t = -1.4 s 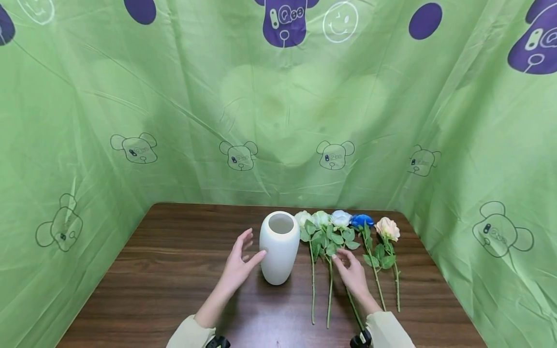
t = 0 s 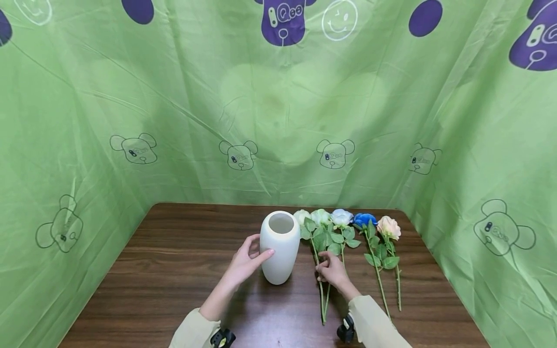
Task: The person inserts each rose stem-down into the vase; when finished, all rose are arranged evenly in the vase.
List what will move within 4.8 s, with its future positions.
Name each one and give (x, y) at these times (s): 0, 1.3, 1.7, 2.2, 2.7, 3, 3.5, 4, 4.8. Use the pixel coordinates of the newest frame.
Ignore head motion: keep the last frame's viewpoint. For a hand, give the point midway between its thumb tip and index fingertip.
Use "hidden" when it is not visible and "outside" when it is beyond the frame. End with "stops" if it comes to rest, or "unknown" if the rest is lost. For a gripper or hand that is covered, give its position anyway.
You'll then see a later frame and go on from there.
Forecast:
cream rose: (313, 250) (345, 198) (361, 176) (332, 167) (283, 180) (279, 187) (268, 209) stops
right hand: (318, 263) (336, 221) (345, 193) (319, 187) (288, 209) (284, 218) (289, 220) (314, 224) (333, 249)

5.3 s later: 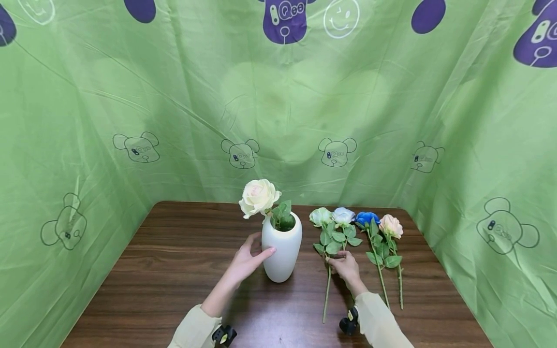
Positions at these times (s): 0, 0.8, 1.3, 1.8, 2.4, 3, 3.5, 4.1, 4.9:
pale green rose: (327, 250) (326, 249) (328, 233) (334, 214) (359, 185) (342, 159) (289, 176) (287, 186) (285, 190)
right hand: (331, 258) (329, 257) (331, 243) (333, 229) (351, 198) (330, 178) (292, 207) (287, 215) (290, 210)

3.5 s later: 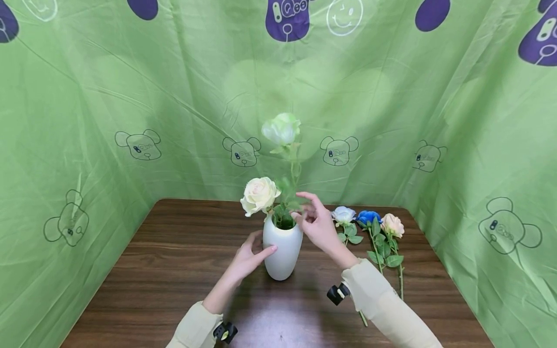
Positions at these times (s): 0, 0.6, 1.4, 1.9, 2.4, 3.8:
pale green rose: (292, 174) (289, 184) (286, 189) (285, 186) stops
pale blue rose: (346, 238) (346, 238) (346, 238) (346, 238) (346, 238) (345, 250)
right hand: (294, 205) (288, 213) (292, 209) (295, 210) (325, 218) (348, 255)

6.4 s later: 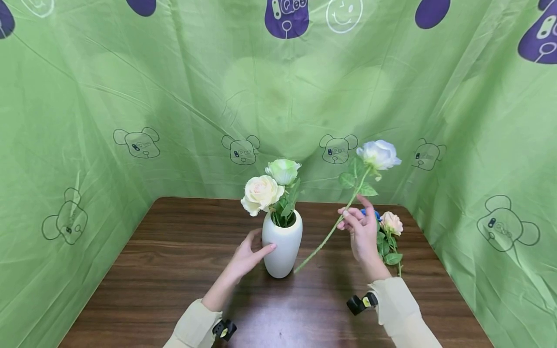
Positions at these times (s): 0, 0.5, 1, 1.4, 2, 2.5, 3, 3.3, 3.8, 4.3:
pale blue rose: (354, 196) (383, 174) (346, 164) (297, 177) (255, 195) (259, 206) (263, 209) stops
right hand: (350, 204) (376, 179) (329, 183) (292, 209) (280, 225) (275, 217) (274, 223) (277, 222) (316, 204) (340, 217)

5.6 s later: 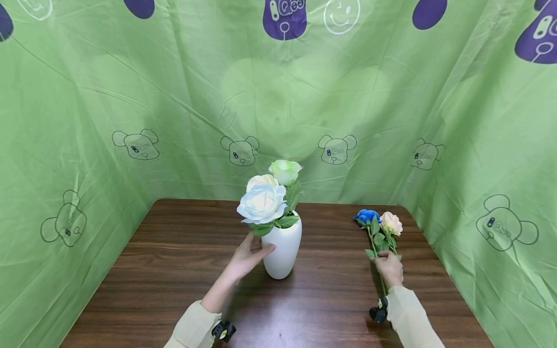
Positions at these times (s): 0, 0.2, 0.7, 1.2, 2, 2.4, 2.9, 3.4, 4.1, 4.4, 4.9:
dark blue rose: (374, 247) (371, 247) (359, 242) (353, 229) (363, 195) (383, 176) (370, 160) (307, 173) (297, 190) (293, 189) (287, 192)
right hand: (378, 258) (375, 259) (360, 249) (353, 236) (360, 207) (371, 186) (353, 175) (300, 200) (299, 200) (289, 206) (288, 215)

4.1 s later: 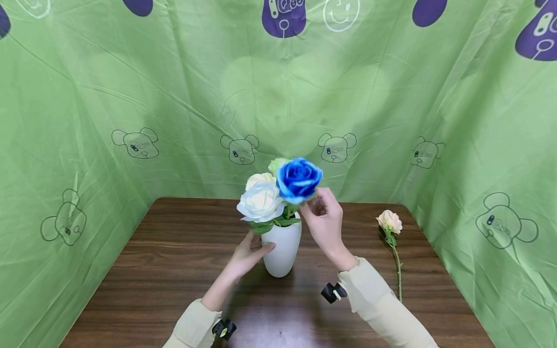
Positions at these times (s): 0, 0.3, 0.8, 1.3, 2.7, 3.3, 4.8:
peach rose: (393, 246) (393, 246) (393, 246) (393, 246) (393, 246) (387, 246) (359, 170)
right hand: (299, 199) (289, 204) (288, 213) (297, 212) (390, 243) (389, 257) (347, 196)

